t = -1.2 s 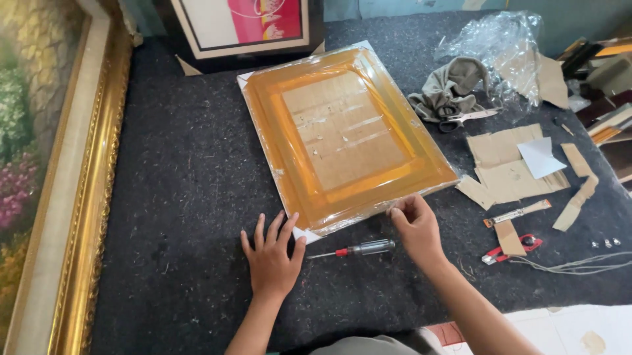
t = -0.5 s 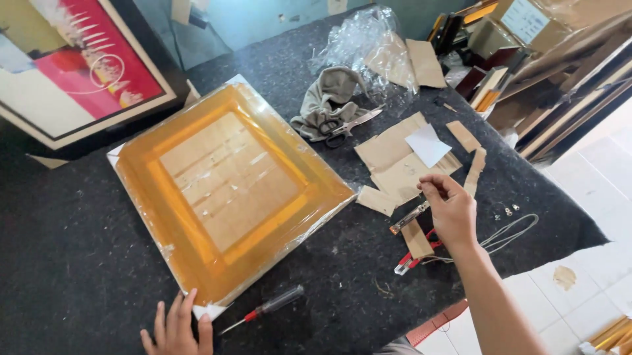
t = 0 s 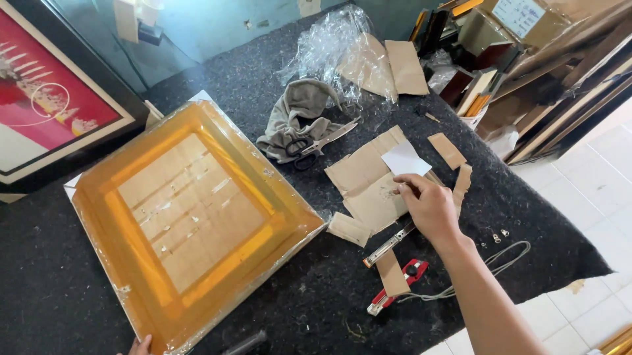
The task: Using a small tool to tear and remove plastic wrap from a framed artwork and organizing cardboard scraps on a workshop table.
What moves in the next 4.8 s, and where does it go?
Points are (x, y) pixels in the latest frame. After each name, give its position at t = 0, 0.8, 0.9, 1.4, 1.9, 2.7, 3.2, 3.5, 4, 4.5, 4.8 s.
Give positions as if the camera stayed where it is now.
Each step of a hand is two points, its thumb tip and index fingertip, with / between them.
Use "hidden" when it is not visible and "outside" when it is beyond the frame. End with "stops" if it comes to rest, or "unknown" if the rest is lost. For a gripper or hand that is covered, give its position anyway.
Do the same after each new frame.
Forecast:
screwdriver with clear and red handle: (233, 350) (233, 350) (233, 350) (225, 352) outside (215, 351) (219, 336) (241, 329) (255, 327) outside outside
left hand: (169, 345)/(162, 321) outside/(142, 337) outside/(128, 342) outside/(143, 345) outside/(140, 354) outside/(145, 342) outside/(142, 339) outside/(143, 338) outside outside outside
right hand: (403, 187)/(396, 179) (306, 244)/(305, 245) (264, 292)/(262, 290) outside outside outside outside/(197, 349) outside/(223, 331) (240, 354)/(242, 341) outside outside

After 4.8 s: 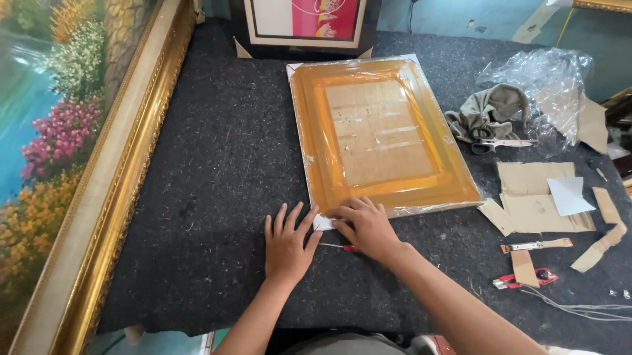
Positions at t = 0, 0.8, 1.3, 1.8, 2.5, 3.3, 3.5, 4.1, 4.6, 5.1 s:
screwdriver with clear and red handle: (353, 248) (353, 248) (353, 248) (353, 248) (353, 248) (353, 248) (353, 248) (357, 249) (370, 238) (360, 228)
left hand: (320, 232)/(316, 207) (319, 230)/(316, 207) (319, 230)/(316, 206) (319, 233)/(330, 218) (326, 231)/(318, 208) unknown
right hand: (333, 223)/(332, 217) (328, 220)/(334, 220) (338, 216)/(342, 223) (403, 212)/(403, 222) (531, 217)/(522, 224) (571, 200)/(560, 202) (578, 202)/(562, 204) (394, 256)/(392, 241) (381, 244)/(378, 241) (361, 229)/(353, 225)

